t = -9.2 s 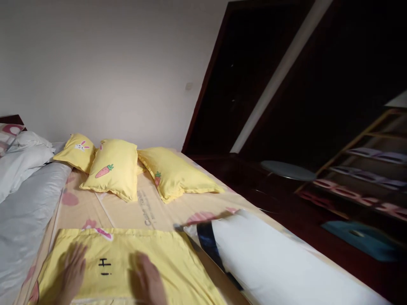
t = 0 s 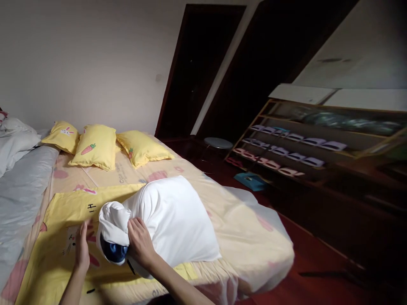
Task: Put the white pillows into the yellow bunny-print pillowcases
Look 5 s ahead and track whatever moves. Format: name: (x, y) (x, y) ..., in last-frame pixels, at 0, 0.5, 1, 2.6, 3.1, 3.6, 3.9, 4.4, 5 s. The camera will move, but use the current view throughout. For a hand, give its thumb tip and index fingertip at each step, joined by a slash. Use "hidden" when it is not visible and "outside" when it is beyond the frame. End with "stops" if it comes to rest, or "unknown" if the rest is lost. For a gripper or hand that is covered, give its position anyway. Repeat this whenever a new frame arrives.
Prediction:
yellow bunny-print pillowcase: (79, 236) (79, 236) (79, 236) (83, 235) (76, 222) (81, 211) (86, 205) (84, 212) (84, 215)
white pillow: (165, 222) (165, 227) (163, 226) (157, 218) (153, 226) (155, 223) (156, 223) (159, 228) (162, 237)
left hand: (92, 221)/(96, 218) (105, 220)/(104, 216) (102, 230)/(102, 220) (91, 245)/(94, 242) (79, 252)/(85, 253) (78, 225)/(81, 229) (83, 215)/(83, 220) (89, 222)/(91, 221) (89, 225)/(91, 225)
right hand: (126, 236)/(122, 231) (122, 225)/(117, 214) (114, 228)/(114, 225) (118, 209)/(112, 204) (96, 232)/(93, 222) (95, 240)/(91, 226) (95, 239)/(90, 227) (92, 239)/(89, 221) (93, 246)/(90, 220)

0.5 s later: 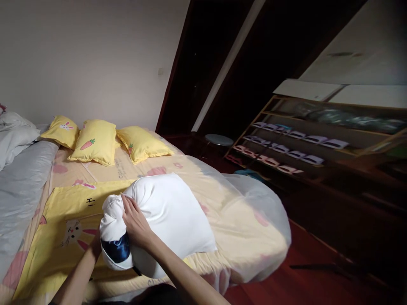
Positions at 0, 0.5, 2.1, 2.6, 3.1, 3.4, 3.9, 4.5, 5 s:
yellow bunny-print pillowcase: (79, 230) (79, 230) (82, 229) (75, 217) (80, 206) (85, 200) (83, 207) stops
white pillow: (162, 220) (160, 219) (154, 212) (150, 220) (153, 217) (154, 217) (156, 222) (159, 230) (154, 224)
left hand: (103, 214)/(102, 210) (100, 223)/(100, 215) (90, 239)/(93, 236) (78, 245)/(84, 246) (77, 219)/(80, 223) (82, 209)/(82, 214) (88, 216)/(89, 215) (88, 219)/(90, 219) (91, 216)/(92, 212)
right hand: (120, 219)/(115, 209) (112, 222)/(112, 219) (116, 204)/(111, 199) (95, 226)/(91, 216) (94, 233)/(90, 220) (93, 232)/(89, 221) (91, 233)/(88, 216) (91, 239)/(88, 214) (108, 218)/(108, 210)

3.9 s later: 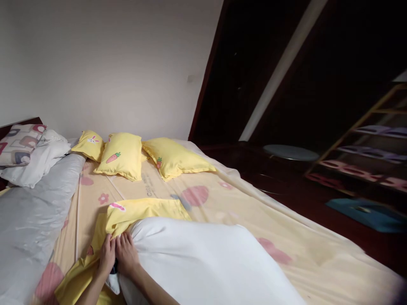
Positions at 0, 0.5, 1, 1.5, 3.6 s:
yellow bunny-print pillowcase: (108, 225) (108, 229) (108, 227) (112, 232) (111, 224)
white pillow: (200, 264) (207, 278) (198, 266) (197, 272) (209, 277)
left hand: (113, 238)/(114, 236) (113, 241)/(115, 241) (116, 237)/(117, 233) (114, 259)/(118, 253) (108, 262)/(111, 265)
right hand: (116, 258)/(113, 237) (116, 267)/(113, 236) (135, 244)/(135, 234) (139, 239)/(137, 229) (119, 279)/(110, 264)

